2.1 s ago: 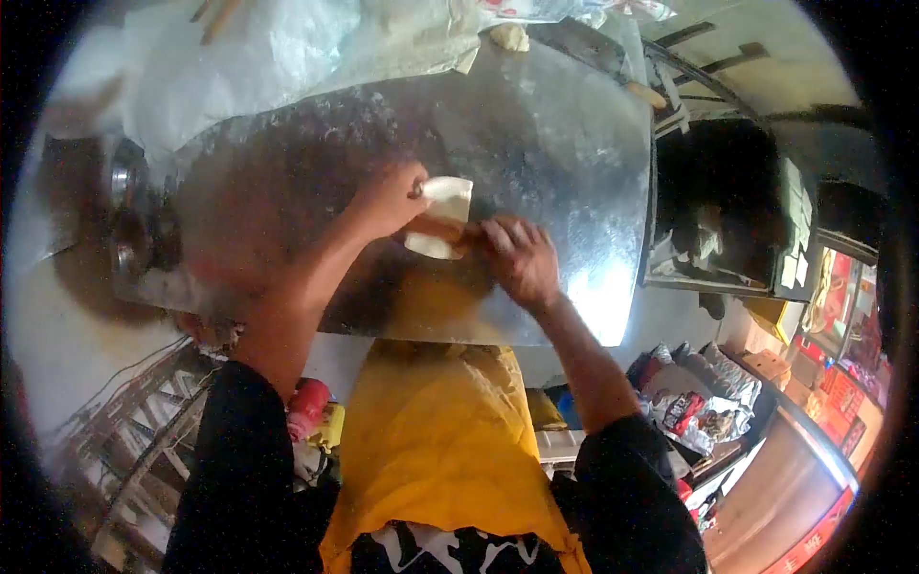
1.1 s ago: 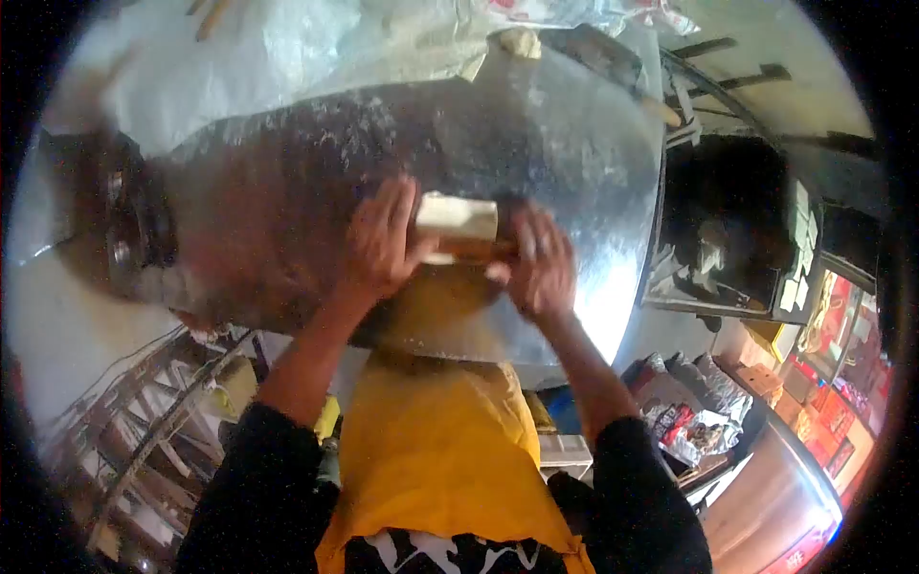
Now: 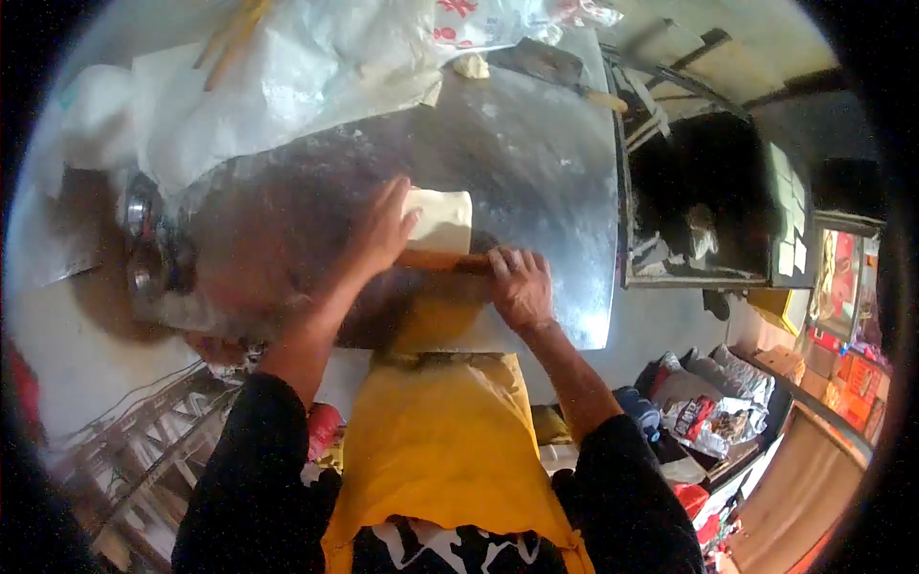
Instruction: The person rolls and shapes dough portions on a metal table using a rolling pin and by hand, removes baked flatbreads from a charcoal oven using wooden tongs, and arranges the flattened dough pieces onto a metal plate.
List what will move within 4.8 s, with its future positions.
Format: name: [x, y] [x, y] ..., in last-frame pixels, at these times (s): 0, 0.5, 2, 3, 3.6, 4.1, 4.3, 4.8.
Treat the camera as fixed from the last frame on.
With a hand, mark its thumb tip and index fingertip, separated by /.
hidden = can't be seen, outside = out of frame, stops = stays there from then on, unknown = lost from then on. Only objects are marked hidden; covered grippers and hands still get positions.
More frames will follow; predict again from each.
wooden rolling pin: [448, 263] [441, 304] [441, 205] [434, 320] [388, 251] [364, 263] [372, 259] [379, 241]
flattened dough sheet: [437, 222] [419, 229] [411, 225] [413, 238] [385, 231] stops
left hand: [424, 224]/[408, 182] [385, 246]/[390, 250] [399, 152]/[380, 114] [391, 211]/[388, 211] [351, 200]/[339, 170] [335, 260]/[330, 211] [349, 229]/[340, 183] [366, 204]/[363, 161]
right hand: [488, 283]/[493, 253] [498, 322]/[495, 294] [463, 164]/[491, 129] [488, 333]/[483, 304] [421, 280]/[430, 246] [382, 325]/[385, 279] [393, 287]/[397, 243] [378, 270]/[397, 234]

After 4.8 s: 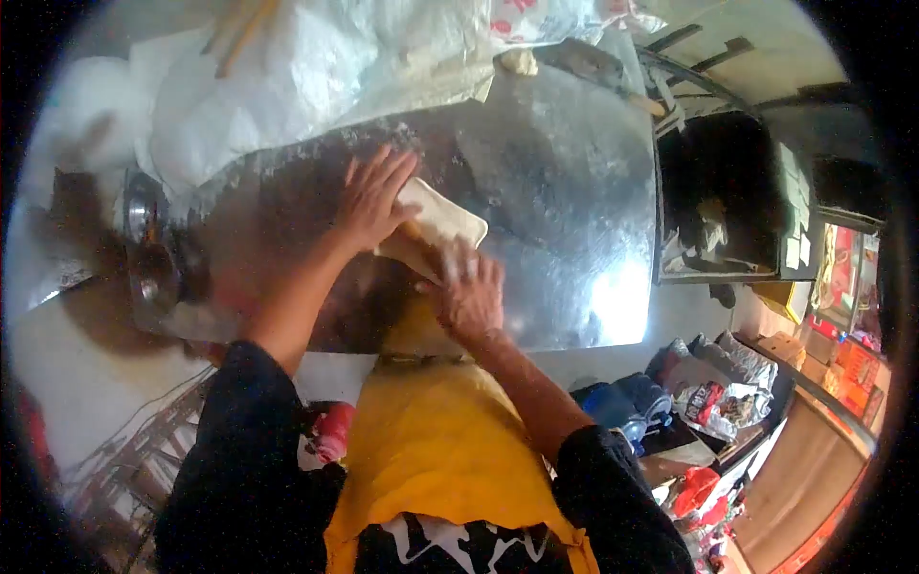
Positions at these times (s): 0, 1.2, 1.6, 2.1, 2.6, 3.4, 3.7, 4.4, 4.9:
wooden rolling pin: [424, 241] [549, 145] [549, 145] [549, 145] hidden hidden hidden hidden hidden
flattened dough sheet: [434, 230] [455, 244] [671, 393] [733, 391] [783, 375] [806, 297] [819, 236] [814, 221] [814, 221]
rectangular flatbread 1: hidden [802, 187] [802, 187] [802, 187] [802, 187] [802, 187] [802, 187] [782, 178] [814, 207]
left hand: [417, 203]/[414, 157] [437, 241]/[431, 230] [690, 397]/[694, 380] [757, 367]/[752, 364] [798, 350]/[795, 346] [797, 253]/[794, 249] [804, 209]/[801, 207] [790, 164]/[788, 161] [806, 202]/[806, 198]
right hand: [435, 275]/[455, 236] [540, 357]/[555, 331] [689, 401]/[675, 390] [753, 408]/[747, 399] [800, 396]/[797, 387] [822, 296]/[817, 293] [837, 255]/[832, 251] [817, 223]/[810, 221] [838, 221]/[823, 206]

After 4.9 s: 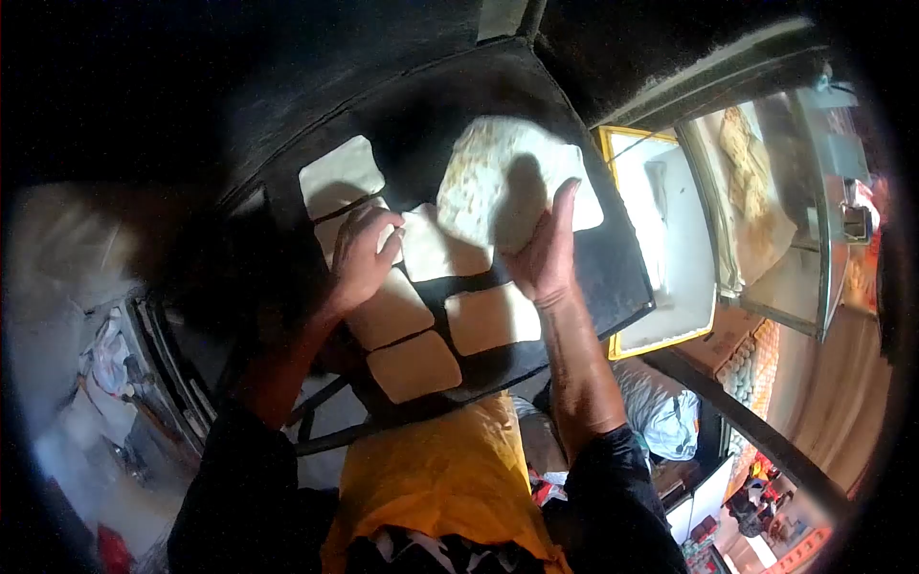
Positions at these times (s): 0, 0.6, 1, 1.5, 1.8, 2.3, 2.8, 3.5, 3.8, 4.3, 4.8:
flattened dough sheet: [577, 187] [577, 187] [577, 187] [577, 187] [577, 187] [577, 187] [577, 187] [577, 187] [577, 187] [557, 188] [550, 240]
rectangular flatbread 1: [497, 184] [443, 102] stops
rectangular flatbread 2: [442, 244] [453, 243] [527, 322] [596, 304] [593, 302] [593, 302] [593, 302] [552, 318] [438, 341] stops
rectangular flatbread 3: [492, 317] [492, 317] [492, 314] [492, 311] [523, 360] [454, 189] [436, 185] stops
rectangular flatbread 4: [414, 366] [414, 366] [414, 366] [414, 366] [414, 366] [418, 363] [478, 374] [459, 239] [459, 239] [460, 256] [459, 257]
left hand: [403, 236]/[402, 222] [420, 235]/[416, 229] [473, 353]/[476, 337] [450, 306]/[446, 295] [501, 410]/[509, 398] [438, 402]/[419, 357] [459, 395]/[462, 375] [400, 348]/[394, 310] [402, 339]/[384, 301] [430, 293]/[408, 243] [399, 230]/[377, 191]
right hand: [571, 179]/[503, 166] [483, 261]/[478, 260] [601, 330]/[534, 301] [541, 344]/[574, 310] [577, 361]/[520, 342] [439, 260]/[463, 190] [568, 378]/[597, 348] [518, 378]/[533, 331] [436, 375]/[433, 330] [508, 245]/[526, 196] [512, 294]/[537, 249]

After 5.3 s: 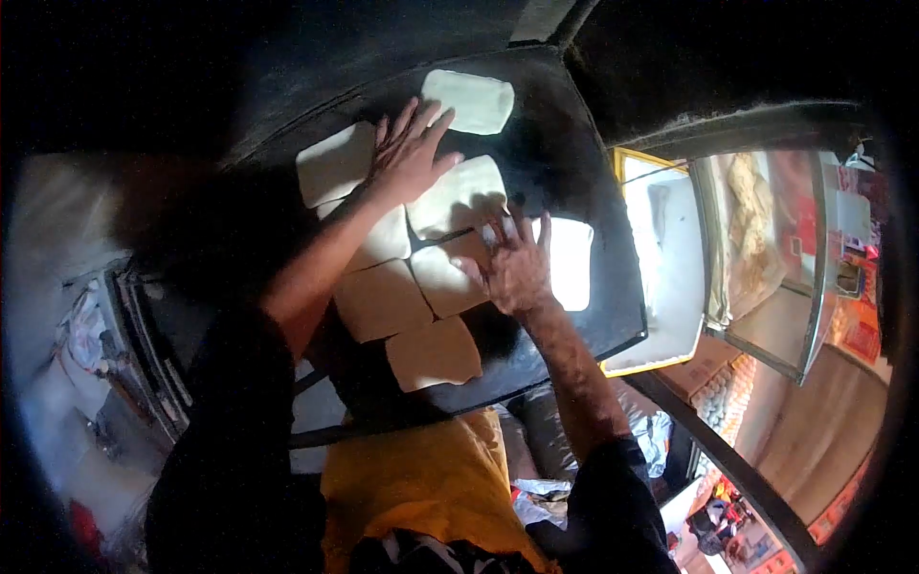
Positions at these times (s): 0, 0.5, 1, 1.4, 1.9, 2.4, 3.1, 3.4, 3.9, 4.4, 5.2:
flattened dough sheet: [563, 263] [540, 211] [542, 222] stops
rectangular flatbread 1: [468, 102] [434, 131] [434, 131] [434, 131] [434, 131] hidden hidden hidden hidden hidden hidden
left hand: [454, 158]/[445, 113] [387, 219]/[373, 174] [409, 318]/[400, 258] [437, 420]/[444, 372] [492, 441]/[504, 420] [517, 434]/[517, 420] [580, 415]/[583, 401] [505, 440]/[504, 424] [488, 483]/[490, 469] [402, 462]/[402, 448] [466, 511]/[464, 498]
right hand: [465, 259]/[489, 212] [501, 260]/[527, 209] [454, 330]/[481, 280] [491, 414]/[523, 383] [544, 490]/[557, 478] [564, 492]/[564, 485] [504, 507]/[499, 505] [527, 517]/[525, 512] [447, 529]/[444, 525] [401, 532]/[400, 527] [569, 568]/[570, 571]

